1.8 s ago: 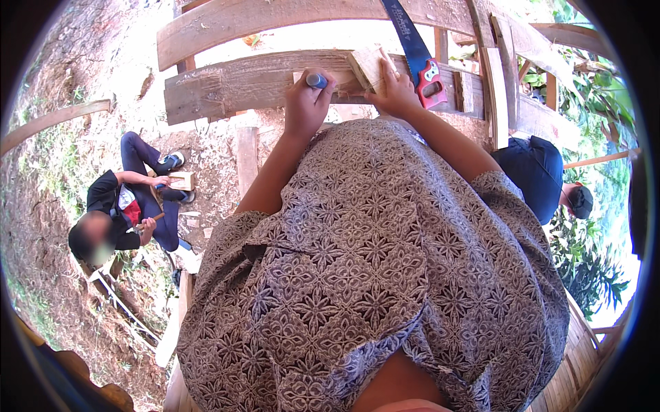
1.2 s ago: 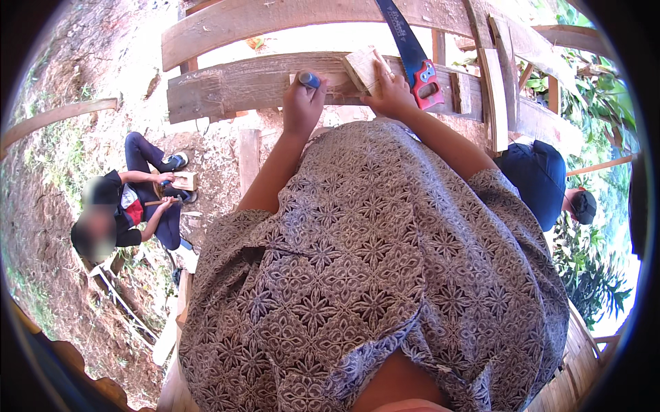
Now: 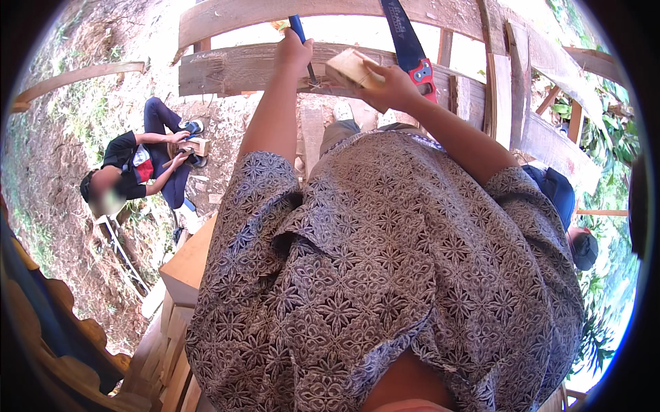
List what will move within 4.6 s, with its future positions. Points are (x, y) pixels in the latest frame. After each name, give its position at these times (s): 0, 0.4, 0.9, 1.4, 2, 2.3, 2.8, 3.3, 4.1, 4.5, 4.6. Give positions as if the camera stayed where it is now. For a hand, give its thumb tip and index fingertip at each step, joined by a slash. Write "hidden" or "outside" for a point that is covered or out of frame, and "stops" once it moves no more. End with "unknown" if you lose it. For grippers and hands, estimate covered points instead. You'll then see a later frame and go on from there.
blue-handled chisel: (301, 39) (280, 55) (273, 100) (277, 82) (292, 98) (298, 86) (302, 61) (305, 40) (289, 153) (284, 103) (284, 105)
thick wooden block: (356, 74) (352, 77) (350, 75) (351, 74) (364, 75) (307, 51) (263, 71) (366, 64) (361, 67) stops
left hand: (311, 40)/(295, 40) (294, 59)/(288, 55) (286, 94)/(282, 92) (288, 77)/(283, 75) (305, 88)/(300, 87) (310, 81)/(308, 79) (317, 68)/(312, 60) (315, 44)/(307, 38) (297, 146)/(295, 143) (297, 93)/(293, 90) (296, 94)/(291, 93)
right hand: (357, 91)/(366, 63) (358, 104)/(362, 70) (356, 101)/(360, 66) (357, 104)/(360, 67) (375, 105)/(372, 66) (335, 76)/(316, 32) (300, 103)/(259, 60) (372, 83)/(375, 51) (369, 95)/(369, 61) stops

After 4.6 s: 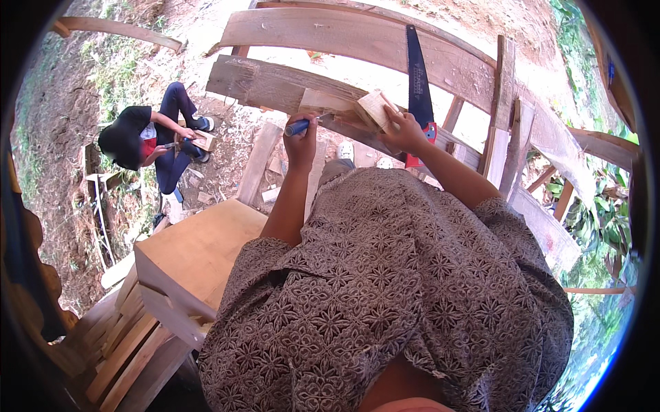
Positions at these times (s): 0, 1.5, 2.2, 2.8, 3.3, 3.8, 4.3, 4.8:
blue-handled chisel: (301, 127) (309, 114) (303, 115) (297, 115) (302, 95) (290, 80) (280, 89) (312, 111)
thick wooden block: (378, 110) (277, 82) (312, 91) (386, 119) (381, 120) (386, 125) (472, 172) (463, 162)
left hand: (315, 120)/(311, 117) (323, 113)/(320, 109) (327, 96)/(322, 93) (311, 110)/(308, 106) (305, 100)/(298, 93) (287, 88)/(289, 74) (281, 97)/(279, 87) (310, 120)/(319, 92)
right hand: (379, 140)/(385, 106) (320, 105)/(310, 51) (329, 112)/(332, 63) (380, 146)/(398, 116) (375, 148)/(401, 118) (376, 150)/(402, 134) (456, 180)/(482, 179) (406, 162)/(417, 152)

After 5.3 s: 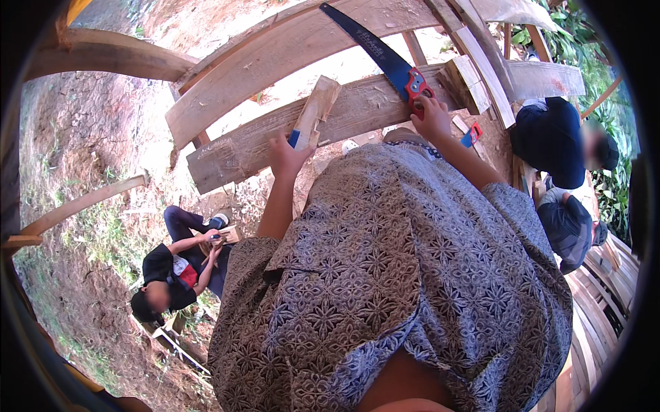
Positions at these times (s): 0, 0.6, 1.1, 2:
blue-handled chisel: (294, 139) (287, 153) (286, 165) (239, 135)
flat notched wood piece: (315, 113) (305, 99) (300, 59) (296, 89)
left hand: (313, 148)/(287, 135) (298, 143)/(285, 143) (298, 154)/(285, 151) (246, 138)/(235, 139)
right hand: (416, 117)/(418, 100) (364, 103)/(361, 102) (302, 73)/(291, 57) (412, 107)/(411, 96)

